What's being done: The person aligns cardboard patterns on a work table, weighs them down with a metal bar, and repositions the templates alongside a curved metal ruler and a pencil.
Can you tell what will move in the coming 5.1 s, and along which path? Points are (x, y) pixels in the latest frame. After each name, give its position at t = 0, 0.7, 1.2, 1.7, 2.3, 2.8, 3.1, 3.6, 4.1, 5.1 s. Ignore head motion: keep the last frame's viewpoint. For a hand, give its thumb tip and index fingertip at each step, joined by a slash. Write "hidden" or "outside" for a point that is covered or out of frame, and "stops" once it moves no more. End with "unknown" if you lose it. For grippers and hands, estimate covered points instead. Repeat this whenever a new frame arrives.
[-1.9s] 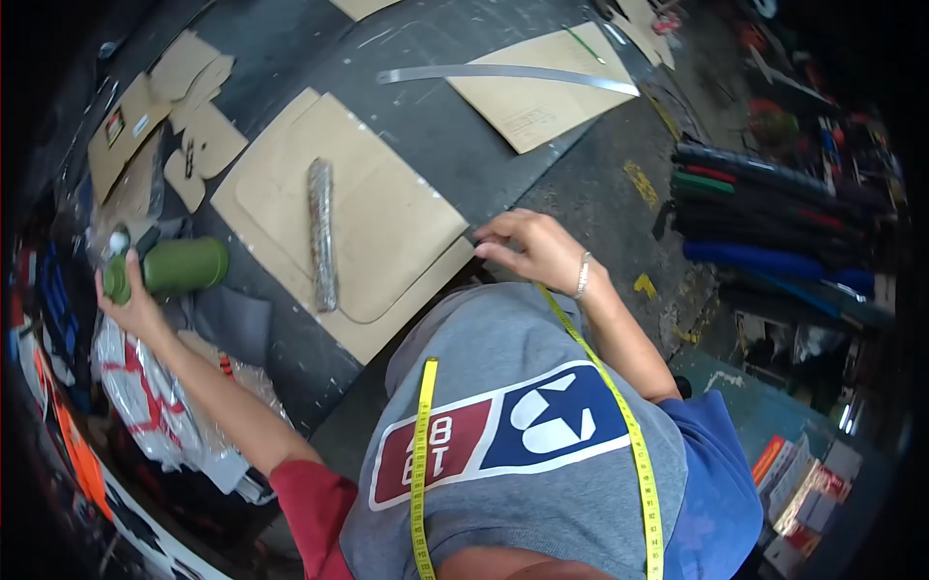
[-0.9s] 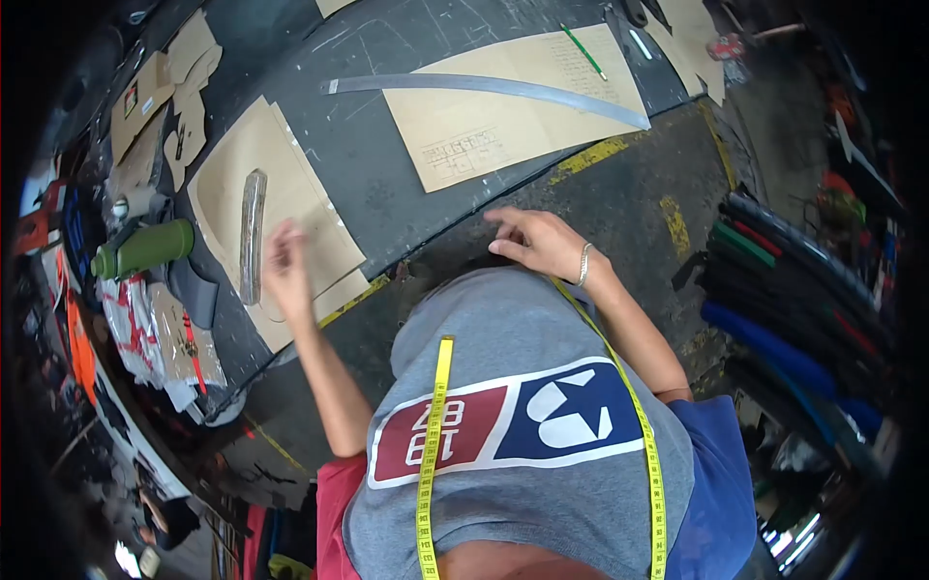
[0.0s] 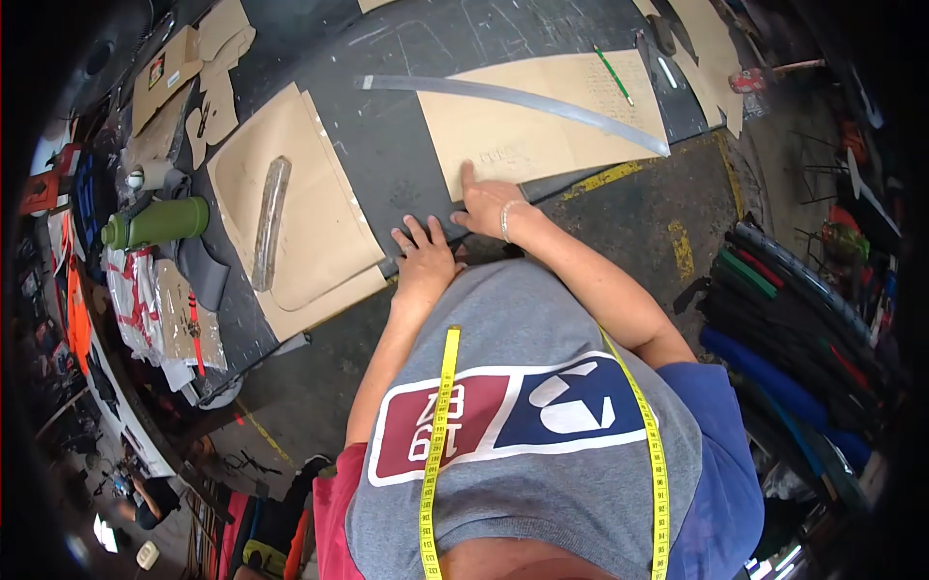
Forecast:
cardboard pattern with rounded corner: (298, 203) (298, 203) (298, 203) (298, 203) (298, 203) (298, 203) (298, 203) (298, 203) (298, 203) (307, 223)
left hand: (464, 267)/(429, 219) (444, 266)/(434, 224) (435, 242)/(429, 218) (445, 242)/(429, 223) (457, 250)/(429, 221) (461, 247)/(430, 220) (461, 247)/(428, 220) (469, 241)/(430, 220) (342, 295)/(328, 302) (320, 311)/(329, 311)
right hand: (459, 218)/(474, 163) (445, 215)/(470, 160) (448, 200)/(471, 172) (448, 200)/(476, 182) (459, 199)/(479, 176) (466, 196)/(476, 168) (471, 203)/(472, 161) (478, 208)/(472, 161) (425, 195)/(427, 189) (349, 212)/(357, 194)

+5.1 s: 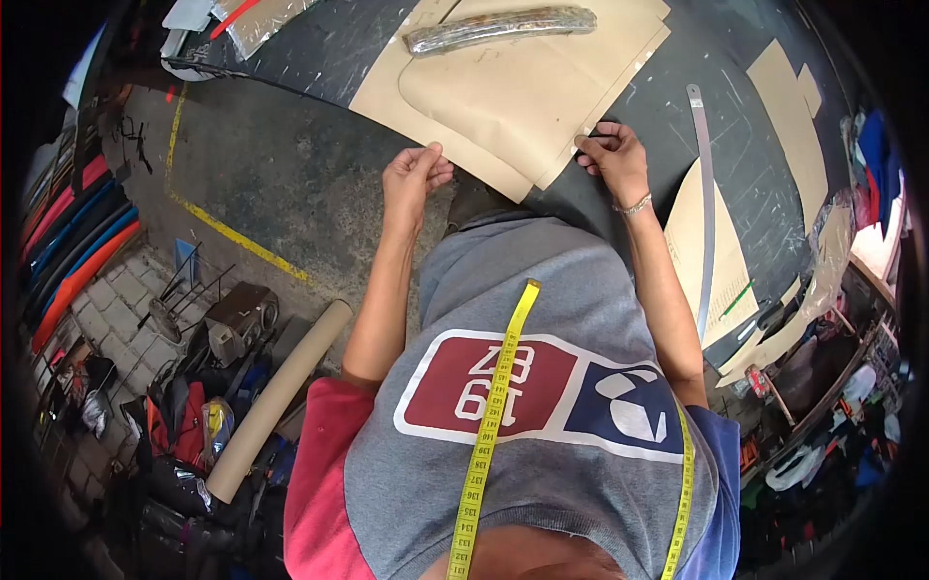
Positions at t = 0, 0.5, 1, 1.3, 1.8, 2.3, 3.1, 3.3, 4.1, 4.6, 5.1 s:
plastic-wrapped metal bar: (499, 25) (498, 27) (498, 13) (521, 11) (560, 39) (552, 37) stops
cardboard pattern with rounded corner: (520, 70) (521, 64) (521, 64) (523, 68) (533, 77) (534, 77) (540, 76) (535, 82) (544, 86) (547, 85) (534, 79)
left hand: (435, 145)/(437, 153) (437, 144)/(414, 154) (536, 155)/(499, 90) (539, 148)/(496, 87) (526, 138)/(491, 87) (451, 106)/(414, 83) (479, 131)/(438, 90) (481, 132)/(437, 91) (483, 130)/(436, 90) (486, 128)/(436, 87) (440, 128)/(397, 87)
right hand: (578, 137)/(592, 132) (519, 41)/(520, 11) (503, 29)/(498, 2) (515, 24)/outside (557, 40)/(582, 5) outside outside outside outside outside outside

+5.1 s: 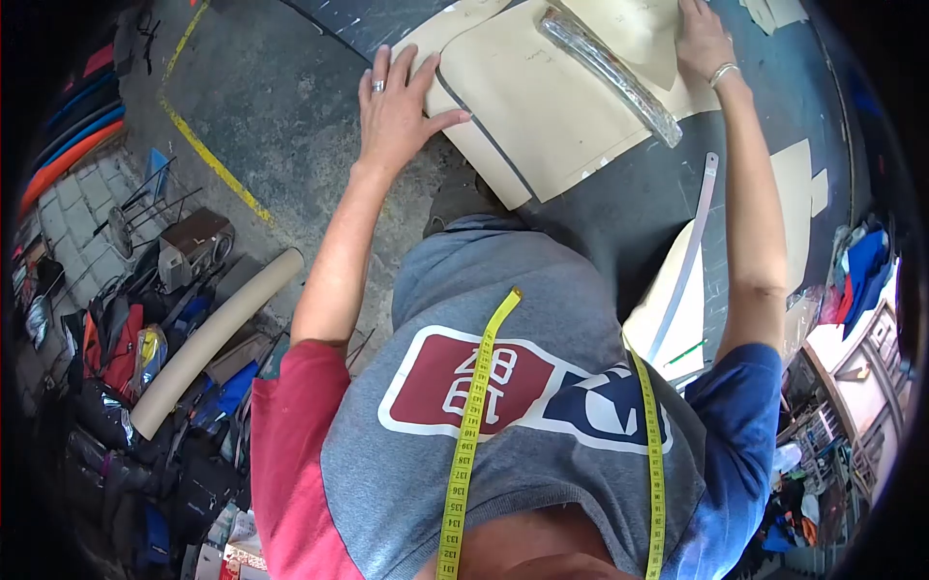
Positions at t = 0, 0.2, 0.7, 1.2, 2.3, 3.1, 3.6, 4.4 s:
cardboard pattern with rounded corner: (566, 94) (567, 93) (567, 96) (571, 103) (543, 93) (570, 86) stops
cardboard pattern with square corners: (421, 46) (421, 46) (421, 46) (451, 131) (428, 71) (467, 28) (466, 32) (460, 28)
left hand: (464, 115)/(437, 60) (465, 104)/(450, 47) (475, 111)/(468, 69) (485, 31)/(484, 4) outside outside stops
right hand: (680, 29)/outside (674, 14)/outside (652, 17)/(670, 2) (626, 63)/(614, 41) (737, 91)/(683, 39) (455, 115)/(487, 86) (447, 124)/(483, 101) (442, 132)/(467, 117)

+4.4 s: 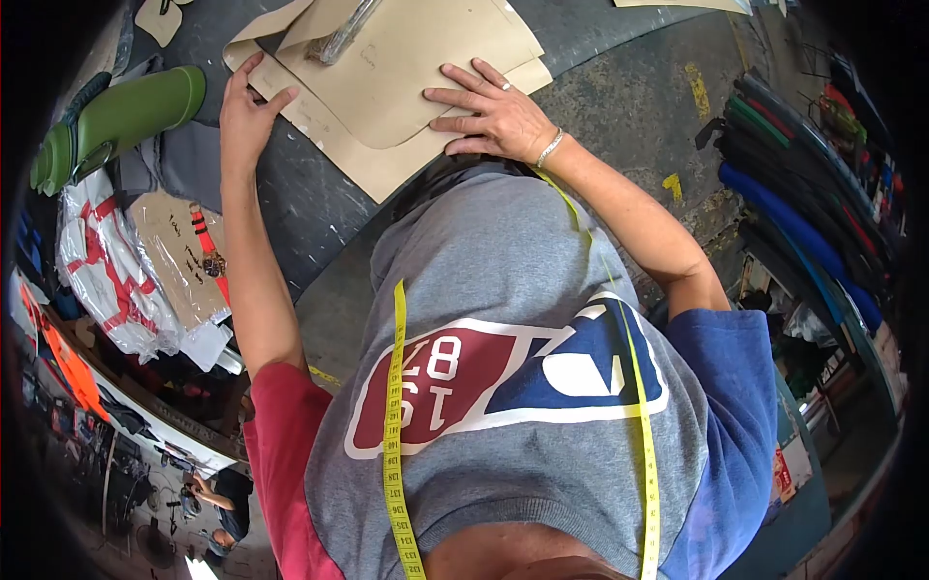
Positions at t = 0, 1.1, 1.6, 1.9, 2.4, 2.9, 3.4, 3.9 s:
cardboard pattern with square corners: (341, 151) (350, 143) (352, 138) (347, 128) (356, 147) (358, 150) (357, 153) (328, 122)
left hand: (294, 86)/(264, 56) (282, 84)/(252, 66) (265, 80)/(246, 45) (270, 60)/(227, 24) (281, 52)/(265, 36) (301, 47)/(274, 36) (307, 64)/(276, 53) (430, 164)/(422, 132)
right hand: (453, 150)/(437, 127) (386, 145)/(354, 124) (372, 106)/(314, 84) (373, 114)/(310, 87) (369, 137)/(337, 131) (399, 176)/(360, 147) (402, 170)/(363, 145) (482, 90)/(479, 57)

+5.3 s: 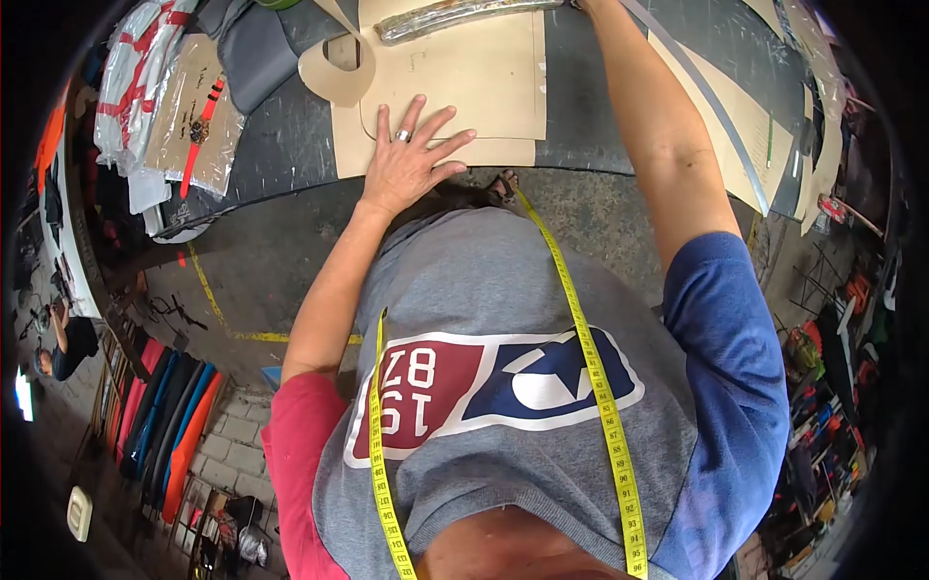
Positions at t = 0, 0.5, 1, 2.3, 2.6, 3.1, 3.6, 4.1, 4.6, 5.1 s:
cardboard pattern with square corners: (350, 138) (350, 138) (350, 138) (345, 130) (344, 116) (374, 144) (374, 139) (358, 138) stops

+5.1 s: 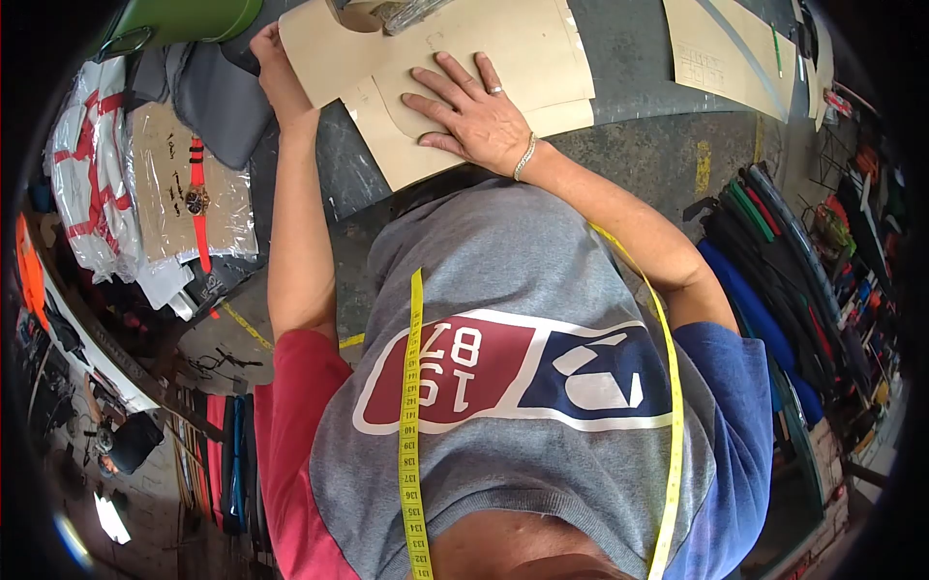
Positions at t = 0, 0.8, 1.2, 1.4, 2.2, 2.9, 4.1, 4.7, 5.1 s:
cardboard pattern with square corners: (374, 138) (375, 138) (373, 134) (364, 127) (373, 112) (360, 95) (368, 120) stops
left hand: (314, 35)/(281, 26) (305, 40)/(288, 35) (311, 44)/(305, 24) (290, 21)/outside outside outside outside outside outside
right hand: (422, 143)/(405, 98) (418, 158)/(394, 121) (419, 158)/(393, 138) (416, 157)/(389, 138) (415, 155)/(385, 123) (413, 151)/(372, 112) (407, 150)/(376, 101) (406, 145)/(375, 100) (389, 122)/(368, 80)

